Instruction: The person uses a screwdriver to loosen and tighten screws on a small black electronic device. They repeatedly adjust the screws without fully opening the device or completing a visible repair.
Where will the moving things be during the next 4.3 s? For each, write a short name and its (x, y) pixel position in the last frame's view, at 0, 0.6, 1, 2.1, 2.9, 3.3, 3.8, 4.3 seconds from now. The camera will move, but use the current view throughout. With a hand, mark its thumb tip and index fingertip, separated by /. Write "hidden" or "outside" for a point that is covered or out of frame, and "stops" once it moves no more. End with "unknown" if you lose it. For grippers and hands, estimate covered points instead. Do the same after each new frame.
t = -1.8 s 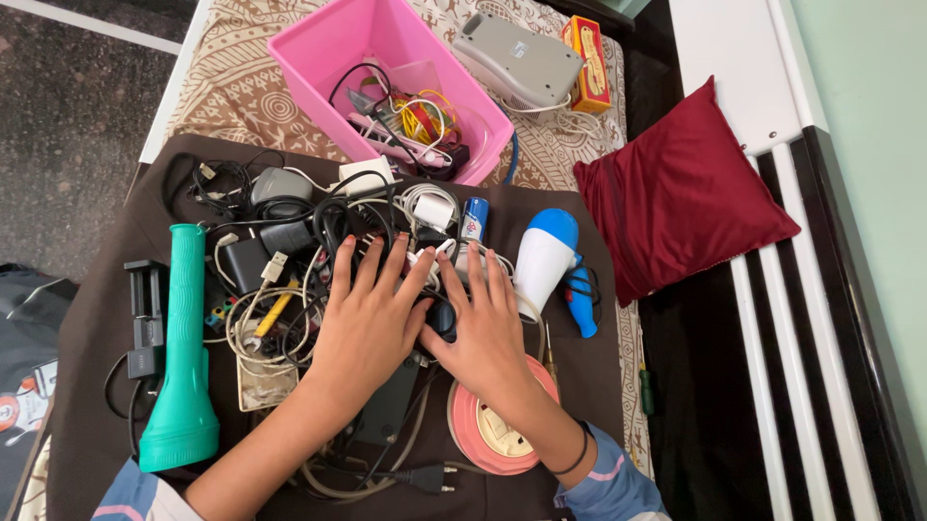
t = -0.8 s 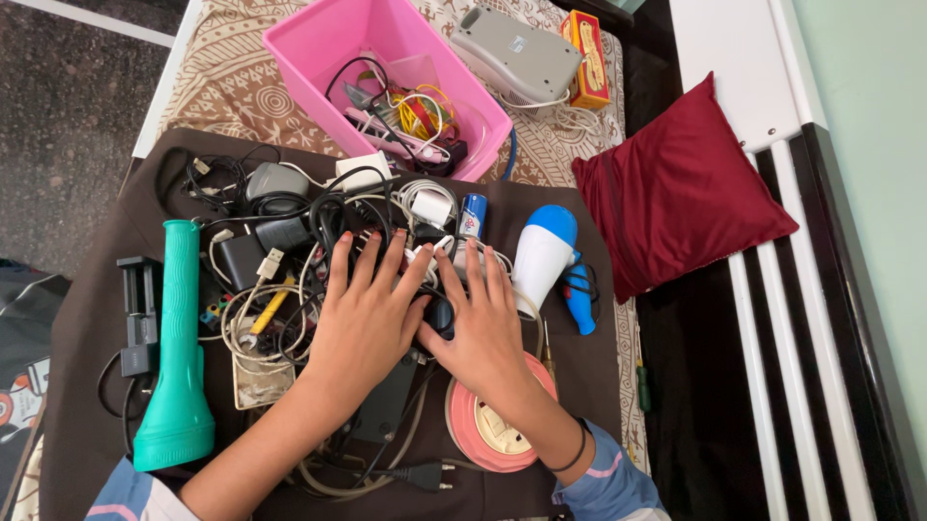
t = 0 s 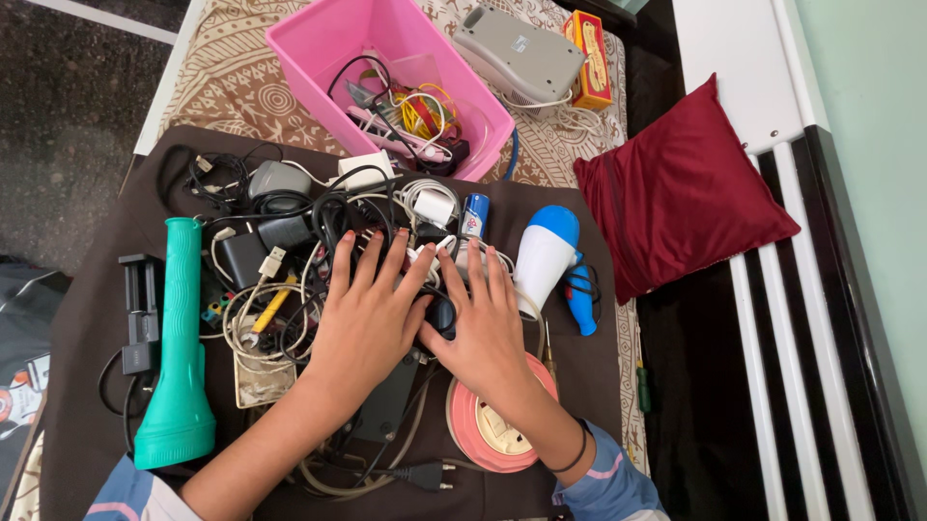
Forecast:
green flashlight: (180, 355) (180, 355) (180, 355) (180, 355) (180, 355) (187, 332) (203, 342) (203, 342)
round pink extension reel: (501, 414) (501, 414) (501, 414) (501, 414) (501, 414) (501, 414) (477, 394) (504, 401)
left hand: (424, 296)/(425, 242) (424, 297)/(423, 243) (423, 295)/(422, 240) (422, 296)/(423, 242) (279, 325)/(259, 285) (215, 358)/(151, 306) (185, 342)/(174, 317) (188, 320)/(185, 284)
right hand: (423, 323)/(443, 246) (425, 323)/(442, 249) (423, 323)/(440, 246) (421, 324)/(440, 249) (412, 325)/(445, 247) (449, 339)/(472, 253) (437, 391)/(433, 347) (373, 446)/(369, 341)

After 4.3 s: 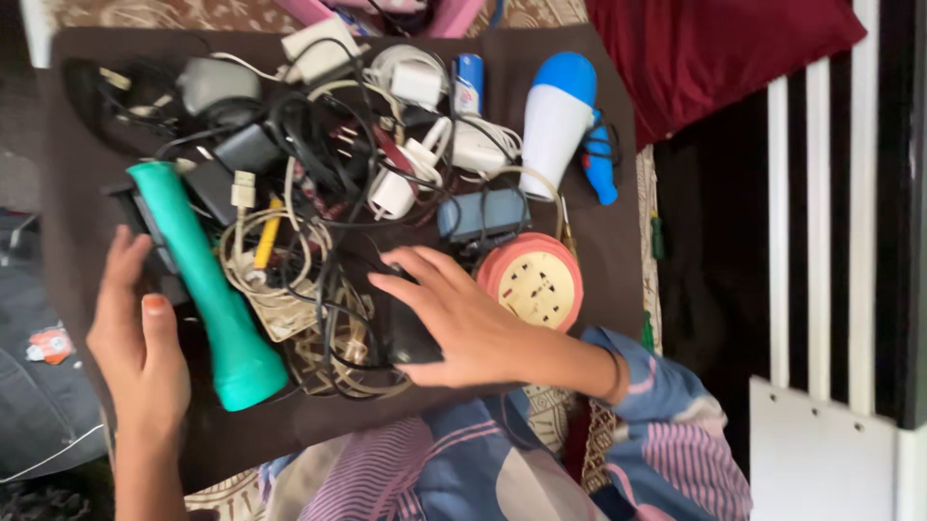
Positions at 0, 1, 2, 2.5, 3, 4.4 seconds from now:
black power adapter box: (406, 330) (787, 360) (289, 433) (324, 339) (362, 233) (446, 270)
left hand: (164, 292)/(144, 245) (155, 263)/(114, 240) (334, 431)/(333, 350) (273, 420)/(217, 341) (383, 279)/(274, 179) (450, 280)/(404, 225)
right hand: (408, 369)/(377, 272) (542, 373)/(627, 353) (552, 183)/(577, 167) unknown

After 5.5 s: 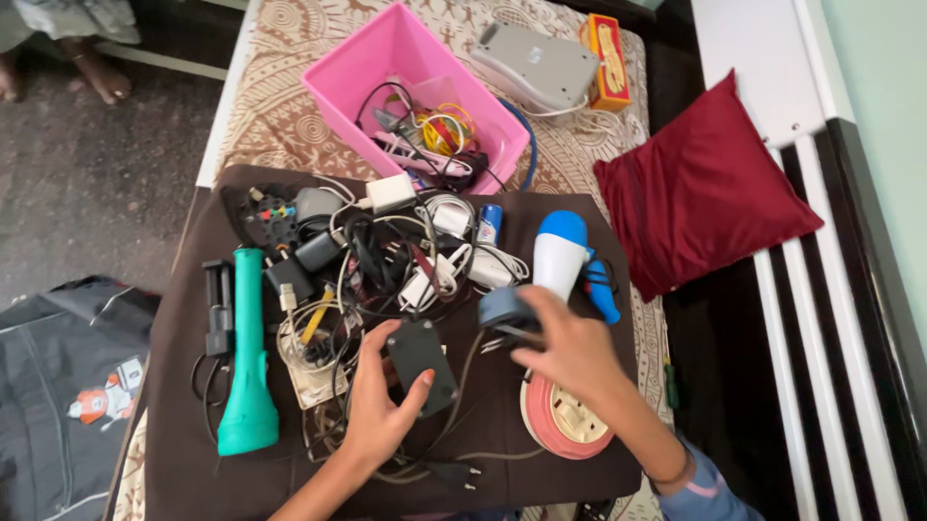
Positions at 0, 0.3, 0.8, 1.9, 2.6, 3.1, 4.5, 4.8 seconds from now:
black power adapter box: (422, 368) (441, 352) (438, 360) (459, 365) (460, 366) (459, 368) (456, 361) (455, 359)
blue-grey power adapter with wrapped cord: (508, 310) (606, 249) (592, 312) stops
amber-handled screwdriver: hidden hidden (540, 330) (535, 391) (534, 391) (533, 388) (513, 356) (509, 352)
left hand: (429, 375)/(398, 324) (455, 395)/(409, 316) (445, 409)/(411, 322) (456, 414)/(442, 339) (457, 415)/(450, 342) (456, 419)/(453, 349) (457, 409)/(443, 321) (455, 408)/(443, 322)
right hand: (522, 355)/(531, 295) (586, 282)/(624, 239) (548, 348)/(555, 330) (541, 408)/(557, 392) (539, 405)/(557, 395) (541, 399)/(555, 383) (522, 370)/(522, 353) (520, 368)/(523, 349)

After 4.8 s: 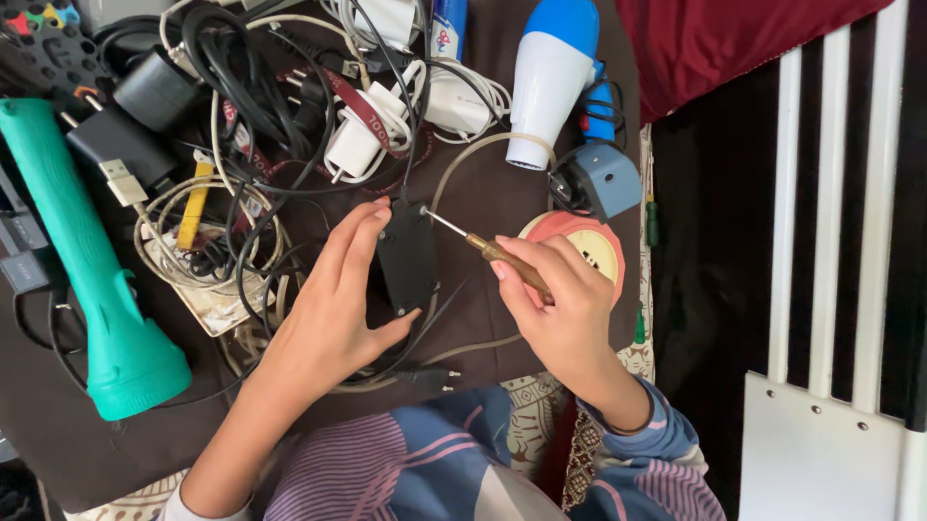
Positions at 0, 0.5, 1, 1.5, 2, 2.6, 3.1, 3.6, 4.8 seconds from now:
black power adapter box: (407, 258) (408, 259) (404, 260) (404, 262) (401, 261) (404, 262) (404, 269) (400, 265) (374, 273)
amber-handled screwdriver: (488, 249) (488, 251) (477, 229) (477, 229) (472, 227) (476, 225) (478, 220) (469, 220) (474, 260)
left hand: (411, 318)/(385, 206) (410, 317)/(389, 212) (413, 317)/(389, 218) (411, 317)/(390, 217) (416, 313)/(389, 218) (417, 312)/(391, 214) (414, 319)/(397, 217) (417, 318)/(390, 212) (393, 305)/(375, 220)
right hand: (500, 265)/(506, 240) (497, 274)/(497, 245) (480, 231)/(475, 231) (483, 244)/(477, 227) (490, 248)/(476, 213) (478, 231)/(472, 233) (475, 228)/(476, 225) (476, 236)/(475, 223) (484, 275)/(482, 252)

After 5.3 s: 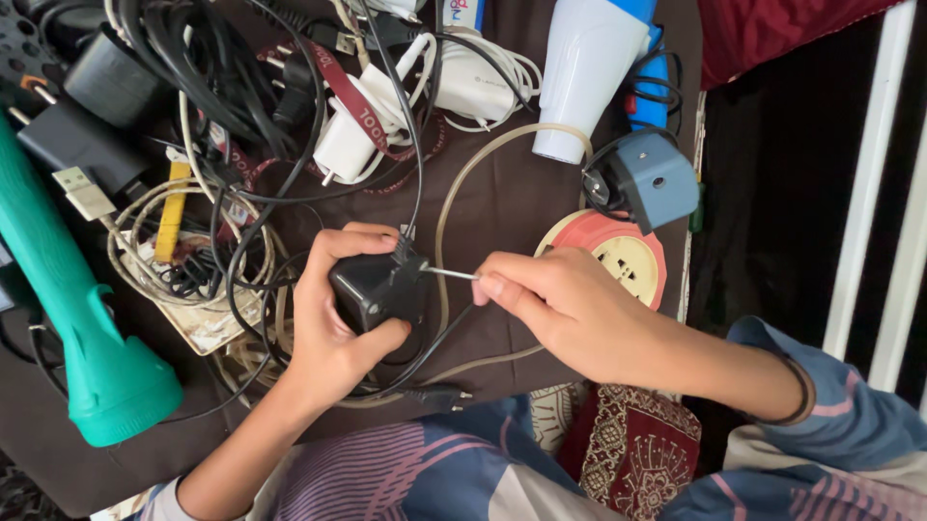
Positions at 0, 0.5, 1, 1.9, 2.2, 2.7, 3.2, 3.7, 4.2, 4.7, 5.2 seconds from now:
green flashlight: (61, 285) (61, 285) (61, 285) (44, 290) (38, 265) (315, 66) outside (446, 33) (399, 73) stops
black power adapter box: (380, 292) (386, 290) (387, 280) (448, 269) stops
blue-grey power adapter with wrapped cord: (650, 181) (650, 181) (650, 181) (650, 182) (723, 194) (793, 217) (732, 220) (715, 211) (749, 238) (605, 278) (643, 247)
amber-handled screwdriver: (484, 279) (489, 260) (496, 264) (639, 217) (737, 217) outside (874, 214) (859, 195) (862, 226) (698, 304) (745, 279)
left hand: (403, 323)/(381, 249) (405, 320)/(390, 246) (418, 312)/(380, 231) (187, 322)/(13, 285) (153, 323)/(0, 274) (266, 203)/(244, 61) (356, 7)/outside (370, 39)/outside outside outside (160, 108)/outside
right hand: (489, 283)/(485, 292) (492, 270)/(524, 275) (530, 253)/(533, 227) (624, 201)/(684, 152) (752, 204)/(768, 167) (901, 218)/(848, 165) (839, 207)/(791, 154) (829, 194)/(766, 140) (832, 237)/(781, 192) (670, 287)/(636, 224) (709, 267)/(680, 200)

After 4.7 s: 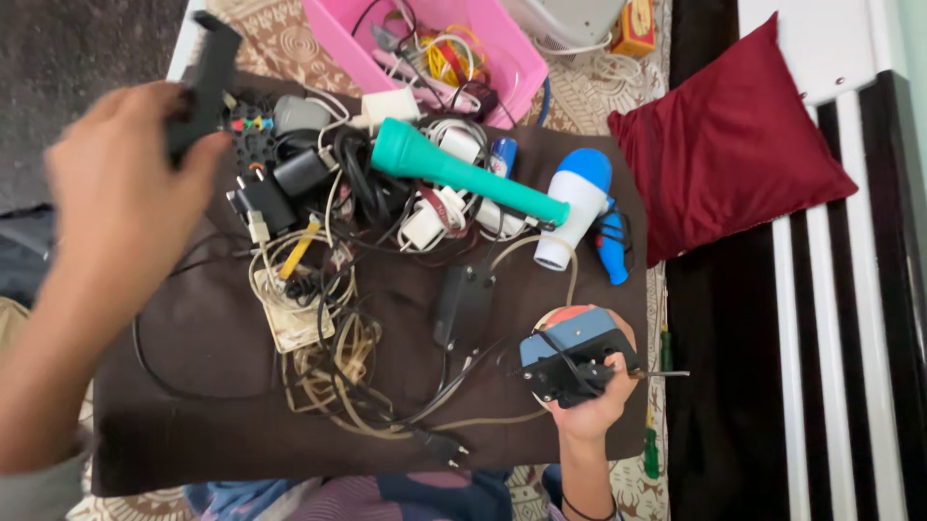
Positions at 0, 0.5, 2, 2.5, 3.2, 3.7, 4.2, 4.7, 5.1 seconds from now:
black power adapter box: (463, 307) (463, 307) (463, 307) (471, 325) (575, 297) (552, 286) stops
blue-grey power adapter with wrapped cord: (577, 356) (601, 331) (600, 340) (598, 345) (630, 367) (639, 385) (467, 340) (449, 319) (469, 306)
amber-handled screwdriver: (646, 375) (675, 354) (666, 366) (669, 368) (694, 394) (700, 421) (644, 379) (584, 335) (535, 299)
black battery charger: (204, 87) (317, 113) stops
left hand: (216, 149)/(182, 116) (338, 181)/(331, 128) (362, 368)/(409, 313) (449, 381)/(487, 311) (579, 355)/(580, 244) (497, 338)/(515, 289) (386, 377)/(396, 356) (454, 372)/(443, 285) (439, 341)/(420, 302)
right hand: (623, 358)/(596, 316) (647, 341)/(623, 299) (642, 341)/(612, 310) (653, 350)/(633, 312) (687, 382)/(664, 335) (689, 410)/(669, 349) (505, 318)/(485, 293) (472, 303)/(466, 271) (490, 298)/(495, 259)

